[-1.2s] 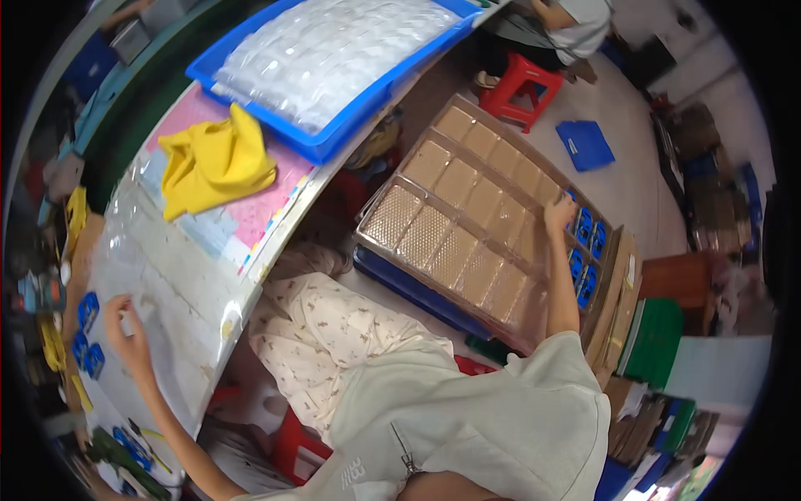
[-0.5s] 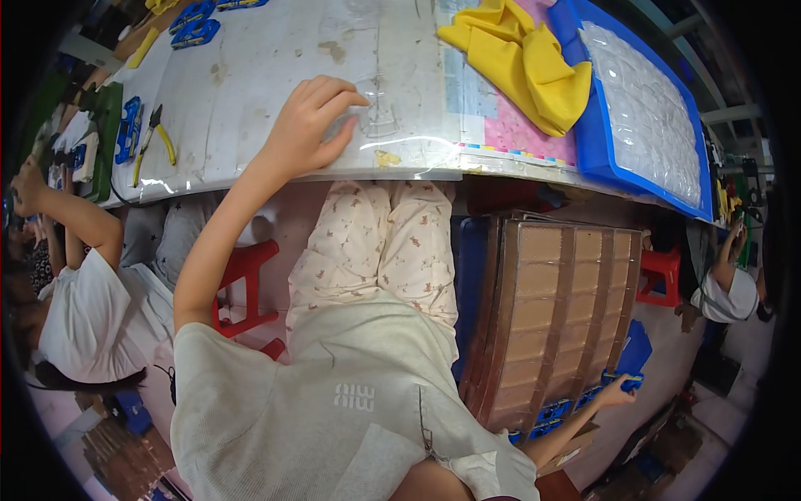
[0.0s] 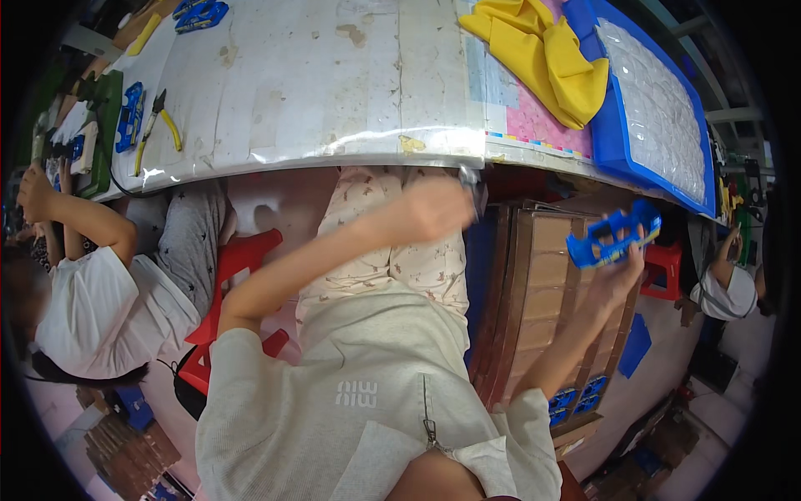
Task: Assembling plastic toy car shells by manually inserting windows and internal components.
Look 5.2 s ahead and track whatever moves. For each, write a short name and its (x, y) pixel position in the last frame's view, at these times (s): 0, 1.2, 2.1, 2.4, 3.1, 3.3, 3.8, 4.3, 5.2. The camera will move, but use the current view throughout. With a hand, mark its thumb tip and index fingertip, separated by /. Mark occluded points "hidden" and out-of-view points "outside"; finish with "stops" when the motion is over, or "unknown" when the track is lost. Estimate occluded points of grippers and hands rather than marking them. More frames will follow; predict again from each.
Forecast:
blue toy car shell: (613, 235) (445, 144) (444, 146) (442, 146) (455, 190) (453, 195) (449, 194) (442, 186) (358, 146)
clear plastic window insert: (473, 190) (444, 171) (445, 152) (445, 153) (454, 187) (453, 191) (449, 189) (444, 183) hidden
left hand: (456, 215)/(467, 210) (437, 218)/(449, 200) (445, 191)/(449, 166) (425, 130)/(407, 94) (445, 170)/(438, 153) (442, 178)/(437, 161) (436, 176)/(426, 159) (429, 167)/(424, 150) (362, 134)/(339, 102)
right hand: (632, 242)/(636, 217) (424, 181)/(474, 153) (420, 185)/(471, 154) (414, 182)/(470, 155) (450, 188)/(453, 166) (457, 186)/(453, 172) (454, 187)/(448, 175) (448, 204)/(443, 185) (366, 249)/(404, 183)

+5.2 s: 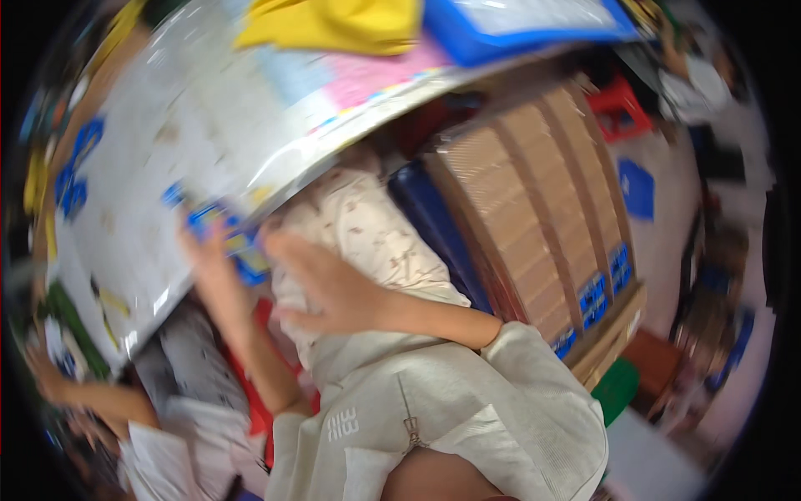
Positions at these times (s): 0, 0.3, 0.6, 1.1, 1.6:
blue toy car shell: (223, 233) (115, 261) (101, 288) stops
blue toy car shell: (591, 293) (591, 293) (586, 279) (626, 247) (242, 139)
left hand: (216, 223)/(189, 206) (115, 238)/(95, 244) (98, 267)/(89, 281) (108, 165)/(97, 157) (153, 133)/(149, 125)
right hand: (282, 314)/(267, 241) (517, 211)/(524, 203) (594, 269)/(602, 269) (630, 231)/(639, 242) (266, 148)/(254, 102)

